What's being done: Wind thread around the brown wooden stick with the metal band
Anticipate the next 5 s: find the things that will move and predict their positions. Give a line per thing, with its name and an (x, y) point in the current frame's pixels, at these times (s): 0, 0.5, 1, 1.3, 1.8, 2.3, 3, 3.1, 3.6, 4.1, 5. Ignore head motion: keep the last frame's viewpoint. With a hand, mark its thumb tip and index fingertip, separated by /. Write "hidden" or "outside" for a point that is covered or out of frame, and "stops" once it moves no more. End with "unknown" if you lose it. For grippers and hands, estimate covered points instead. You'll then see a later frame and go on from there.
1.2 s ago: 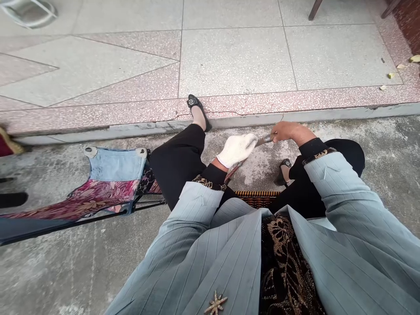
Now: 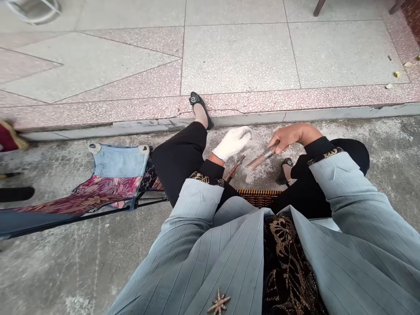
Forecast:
brown wooden stick with metal band: (270, 152) (266, 109) (264, 116) (272, 99) (267, 144) (275, 95) (264, 139) (267, 128) (279, 123) (274, 111) (287, 99)
left hand: (250, 136)/(253, 138) (256, 142)/(256, 143) (245, 130)/(248, 133) (253, 140)/(254, 143) (250, 141)/(252, 142) (256, 144)/(254, 149) (244, 130)/(247, 133) (253, 135)/(254, 135) (258, 143)/(260, 142) (261, 129)/(260, 133) (264, 138)/(262, 143)
right hand: (277, 155)/(272, 152) (267, 117)/(268, 115) (269, 125)/(262, 123) (272, 108)/(272, 107) (273, 145)/(270, 144) (271, 103)/(270, 101) (270, 147)/(260, 143) (274, 140)/(266, 137) (286, 129)/(284, 125) (284, 123)/(269, 116) (287, 109)/(285, 108)

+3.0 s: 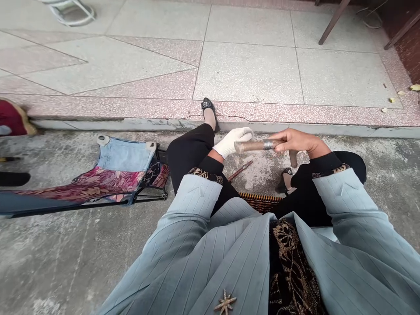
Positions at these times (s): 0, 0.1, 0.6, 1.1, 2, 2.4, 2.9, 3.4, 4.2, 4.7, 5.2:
brown wooden stick with metal band: (270, 144) (275, 134) (284, 133) (282, 120) (293, 111) (287, 121) (280, 144) (285, 133) (300, 110) (285, 153) (295, 120)
left hand: (252, 136)/(254, 138) (260, 141)/(260, 141) (264, 148)/(265, 148) (268, 136)/(266, 140) (270, 144)/(267, 149) (271, 149)/(268, 153) (267, 141)/(267, 143) (271, 150)/(269, 152) (274, 146)/(270, 153) (268, 140)/(267, 144) (271, 138)/(273, 140)
right hand: (276, 152)/(267, 148) (281, 144)/(273, 142) (290, 139)/(288, 134) (290, 131)/(277, 124) (293, 119)/(291, 118) (291, 128)/(288, 125) (291, 151)/(278, 148) (292, 140)/(288, 137) (297, 114)/(297, 117) (291, 156)/(291, 155) (295, 126)/(294, 128)

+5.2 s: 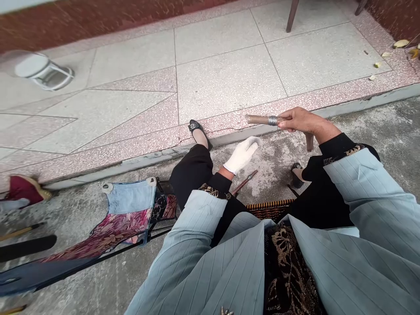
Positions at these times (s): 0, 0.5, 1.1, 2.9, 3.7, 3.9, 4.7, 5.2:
brown wooden stick with metal band: (276, 121) (272, 149) (275, 123) (278, 117) (279, 108) (275, 124) (273, 136) (275, 130)
left hand: (257, 145)/(261, 145) (260, 153)/(262, 151) (267, 158)/(267, 162) (266, 156)/(264, 161) (264, 153)/(262, 157) (266, 157)/(264, 161) (256, 145)/(257, 148) (262, 153)/(262, 152)
right hand: (277, 127)/(278, 128) (278, 152)/(276, 150) (277, 128)/(278, 126) (278, 123)/(276, 122) (276, 114)/(275, 114) (277, 129)/(278, 126) (277, 143)/(266, 141) (279, 135)/(279, 132)

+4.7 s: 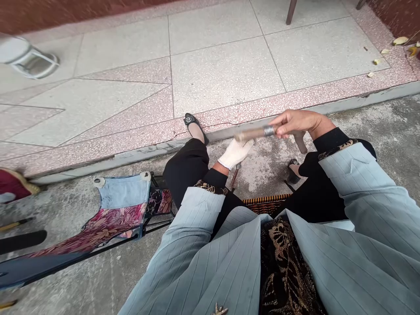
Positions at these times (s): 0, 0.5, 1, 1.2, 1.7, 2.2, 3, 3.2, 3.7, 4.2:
brown wooden stick with metal band: (271, 130) (273, 125) (272, 110) (279, 100) (282, 153) (274, 109) (275, 113) (276, 109) (273, 131) (272, 117)
left hand: (253, 140)/(255, 143) (260, 149)/(260, 148) (253, 140)/(256, 143) (262, 149)/(264, 153) (251, 139)/(254, 143) (264, 151)/(265, 156) (254, 142)/(257, 145) (262, 149)/(263, 154) (259, 149)/(260, 147) (259, 143)/(261, 147)
right hand: (276, 137)/(264, 136) (277, 130)/(277, 128) (274, 115)/(267, 114) (275, 102)/(275, 105) (287, 154)/(286, 153) (270, 113)/(270, 113) (278, 124)/(271, 123) (275, 113)/(274, 113) (279, 135)/(276, 132) (273, 124)/(267, 124)

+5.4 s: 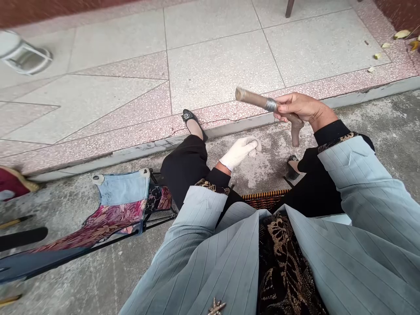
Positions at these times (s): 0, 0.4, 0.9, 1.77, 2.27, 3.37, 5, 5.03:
brown wooden stick with metal band: (274, 106) (276, 100) (278, 152) (274, 137) (271, 107) (272, 110) (272, 130) (271, 128)
left hand: (260, 140)/(259, 149) (259, 143)/(262, 146) (254, 141)/(252, 139) (260, 149)/(261, 152) unknown
right hand: (278, 112)/(270, 114) (276, 102)/(274, 105) (284, 154)/(280, 152) (278, 142)/(278, 138) (274, 112)/(269, 112) (271, 116)/(270, 112) (276, 137)/(265, 134) (274, 133)/(264, 130)

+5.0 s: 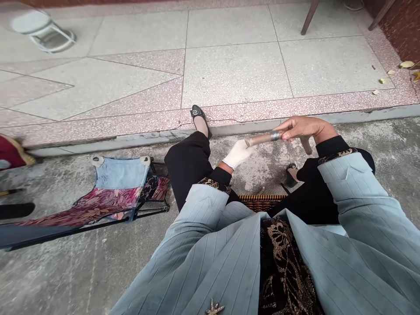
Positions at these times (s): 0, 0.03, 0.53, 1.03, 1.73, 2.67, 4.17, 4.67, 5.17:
brown wooden stick with metal band: (278, 135) (276, 133) (278, 147) (273, 124) (276, 133) (272, 131) (276, 148) (273, 127) (268, 135)
left hand: (258, 145)/(260, 146) (258, 146)/(260, 148) (259, 149)/(261, 150) (264, 151)/(264, 156) (259, 145)/(261, 149) unknown
right hand: (281, 141)/(270, 138) (279, 138)/(270, 134) (282, 149)/(278, 147) (274, 130)/(268, 124) (282, 138)/(268, 135) (278, 137)/(264, 131) (284, 152)/(272, 150) (275, 132)/(271, 129) (275, 142)/(262, 138)

